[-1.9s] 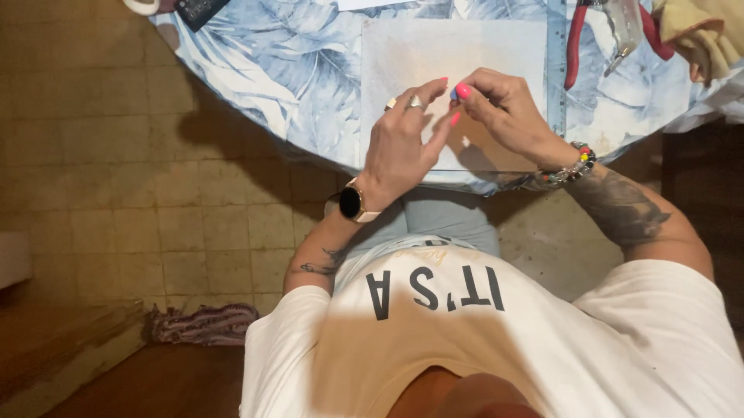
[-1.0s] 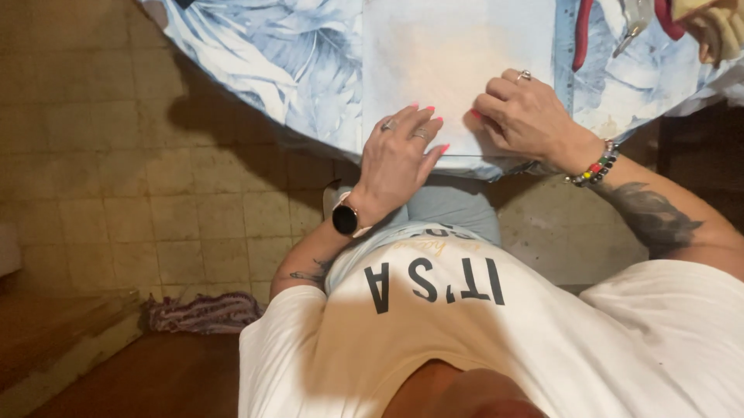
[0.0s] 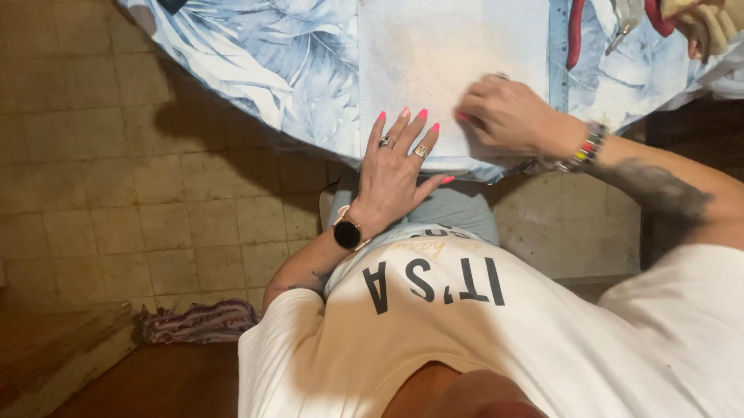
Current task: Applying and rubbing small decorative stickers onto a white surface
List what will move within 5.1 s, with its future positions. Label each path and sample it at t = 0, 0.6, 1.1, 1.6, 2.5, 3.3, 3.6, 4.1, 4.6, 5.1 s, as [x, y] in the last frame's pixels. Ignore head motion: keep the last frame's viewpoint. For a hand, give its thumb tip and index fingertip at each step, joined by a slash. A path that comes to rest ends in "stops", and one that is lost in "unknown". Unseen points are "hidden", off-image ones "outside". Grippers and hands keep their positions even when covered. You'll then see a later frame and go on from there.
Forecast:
small blue decorative piece: hidden hidden [455, 105] hidden hidden hidden [456, 104] [455, 102] [454, 96] [453, 90]
left hand: [450, 178]/[437, 130] [452, 179]/[438, 130] [450, 119]/[451, 96] [455, 127]/[455, 103] [454, 176]/[438, 131] [458, 175]/[442, 127] [455, 126]/[445, 91] [452, 113]/[449, 105] [445, 158]/[433, 119] [449, 162]/[434, 117]
right hand: [462, 117]/[466, 119] [503, 127]/[500, 125] [463, 101]/[459, 117] [460, 112]/[464, 125] [455, 128]/[458, 111] [486, 111]/[485, 111] [461, 98]/[455, 114] [459, 103]/[455, 122] [422, 81]/[442, 85] [476, 109]/[475, 95]

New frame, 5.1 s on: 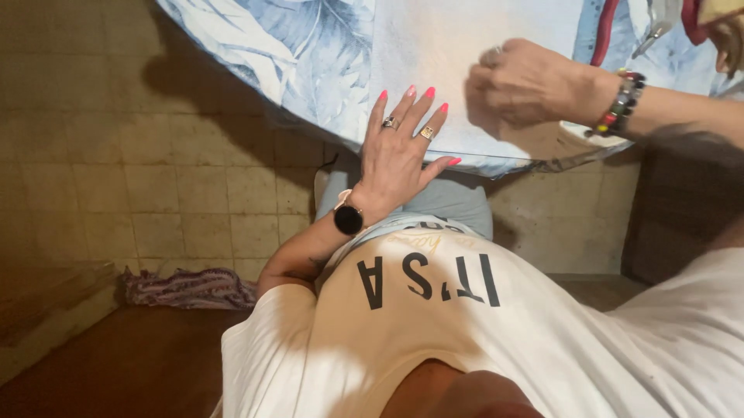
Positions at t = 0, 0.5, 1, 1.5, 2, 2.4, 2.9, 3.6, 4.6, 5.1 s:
small blue decorative piece: [471, 83] [471, 77] [482, 90] [475, 99] [471, 114] [463, 117] [439, 123] hidden hidden [456, 85]
left hand: [456, 158]/[445, 109] [461, 93]/[468, 67] [471, 90]/[486, 77] [472, 110]/[484, 88] [470, 128]/[478, 103] [464, 127]/[474, 101] [439, 130]/[443, 100] [439, 164]/[429, 125] [446, 175]/[435, 126] [454, 117]/[455, 72]
right hand: [489, 102]/[490, 87] [478, 75]/[472, 102] [488, 93]/[468, 109] [485, 103]/[464, 117] [478, 105]/[456, 126] [472, 115]/[451, 128] [444, 120]/[439, 135] [410, 42]/[415, 49] [447, 112]/[455, 103] [461, 85]/[459, 104]

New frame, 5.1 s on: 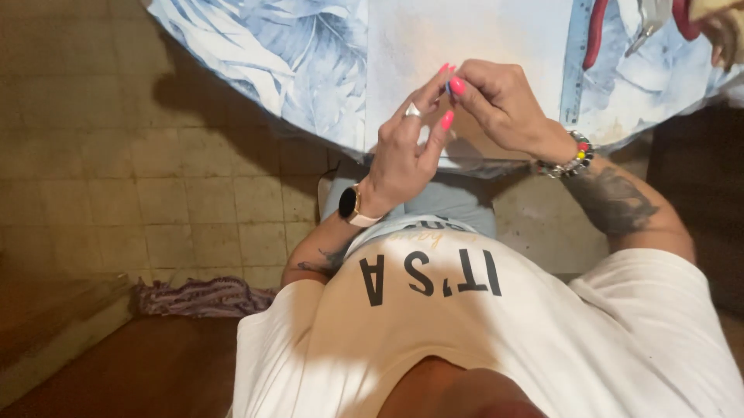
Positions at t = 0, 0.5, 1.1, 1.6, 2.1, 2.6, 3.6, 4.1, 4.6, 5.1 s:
small blue decorative piece: [449, 87] [454, 99] [461, 113] [462, 108] [461, 109] [460, 112] [456, 116] [457, 117] [454, 120] [460, 117]
left hand: [447, 119]/[445, 74] [451, 103]/[458, 75] [462, 120]/[464, 97] [467, 119]/[467, 94] [464, 118]/[464, 95] [461, 122]/[464, 98] [457, 127]/[459, 103] [456, 129]/[460, 105] [454, 130]/[459, 108] [456, 154]/[451, 123]
right hand: [453, 87]/[453, 106] [455, 86]/[462, 108] [468, 97]/[469, 129] [504, 82]/[459, 125] [490, 85]/[455, 124] [485, 92]/[458, 133] [461, 110]/[449, 125] [462, 112]/[458, 133] [460, 116]/[448, 130] [432, 57]/[456, 60]

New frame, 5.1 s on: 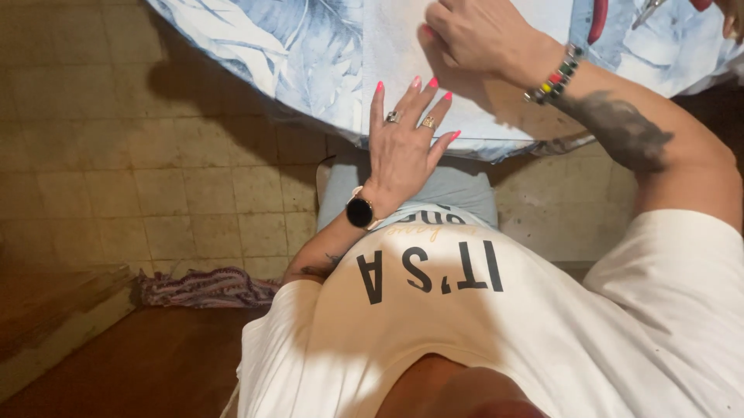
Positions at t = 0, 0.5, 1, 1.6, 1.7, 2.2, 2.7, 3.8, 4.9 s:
small blue decorative piece: [456, 92] [463, 89] [469, 87] [466, 90] [464, 90] [464, 96] [463, 99] [435, 33] outside
left hand: [453, 134]/[448, 100] [455, 134]/[445, 101] [460, 111]/[457, 71] [465, 105]/[465, 79] [462, 106]/[464, 79] [459, 112]/[462, 83] [456, 113]/[461, 88] [432, 58]/[427, 6] outside
right hand: [428, 31]/[452, 34] [474, 87]/[478, 81] [474, 80]/[474, 105] [473, 84]/[469, 111] [477, 80]/[474, 115] [467, 90]/[466, 106] [469, 93]/[468, 107] [441, 38]/[436, 36] outside

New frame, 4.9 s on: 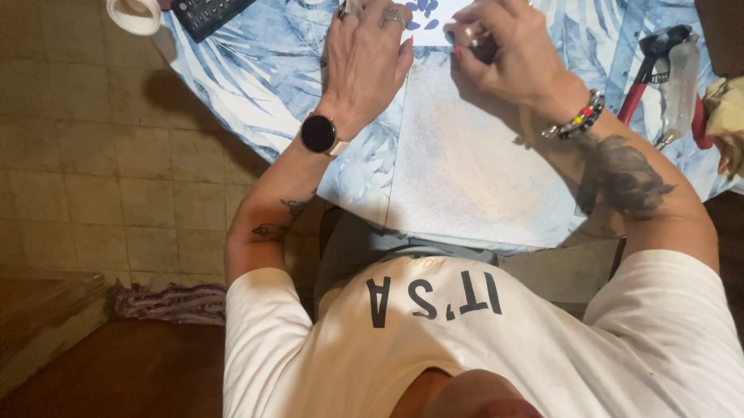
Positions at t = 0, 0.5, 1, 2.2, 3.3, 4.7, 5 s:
small blue decorative piece: [450, 37] [438, 30] [422, 20] [420, 22] [420, 22] hidden hidden
left hand: [410, 37]/[405, 22] [408, 28]/[403, 14] [407, 27]/[393, 22] [409, 31]/[402, 19] [413, 31]/[402, 22] [396, 26]/[390, 11] [397, 30]/[392, 12]
right hand: [460, 43]/[460, 24] [446, 34]/[443, 28] [429, 28]/[427, 20] [434, 35]/[437, 30] [439, 32]/[438, 32] [431, 18]/[426, 13] [435, 17]/[431, 11]

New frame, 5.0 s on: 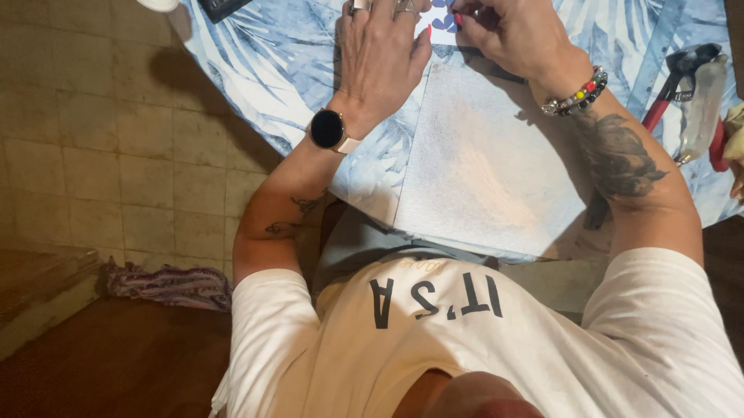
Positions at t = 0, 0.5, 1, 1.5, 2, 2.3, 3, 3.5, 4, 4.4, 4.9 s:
small blue decorative piece: hidden hidden [527, 179] [546, 247] hidden hidden hidden hidden hidden [513, 228] [505, 226]
left hand: [426, 27]/[423, 8] [448, 34]/[437, 30] [533, 194]/[519, 194] [548, 262]/[529, 251] [543, 268]/[533, 252] [531, 258]/[535, 247] [478, 258]/[478, 213] [482, 266]/[480, 218] [481, 264]/[478, 216] [485, 263]/[480, 211] [486, 260]/[481, 216]
right hand: [463, 17]/[460, 11] [489, 41]/[486, 40] [538, 175]/[542, 174] [562, 249]/[542, 238] [547, 251]/[535, 256] [550, 238]/[529, 237] [488, 154]/[500, 168] [518, 229]/[528, 232] [478, 161]/[496, 169] [560, 219]/[574, 225] [504, 217]/[522, 220]

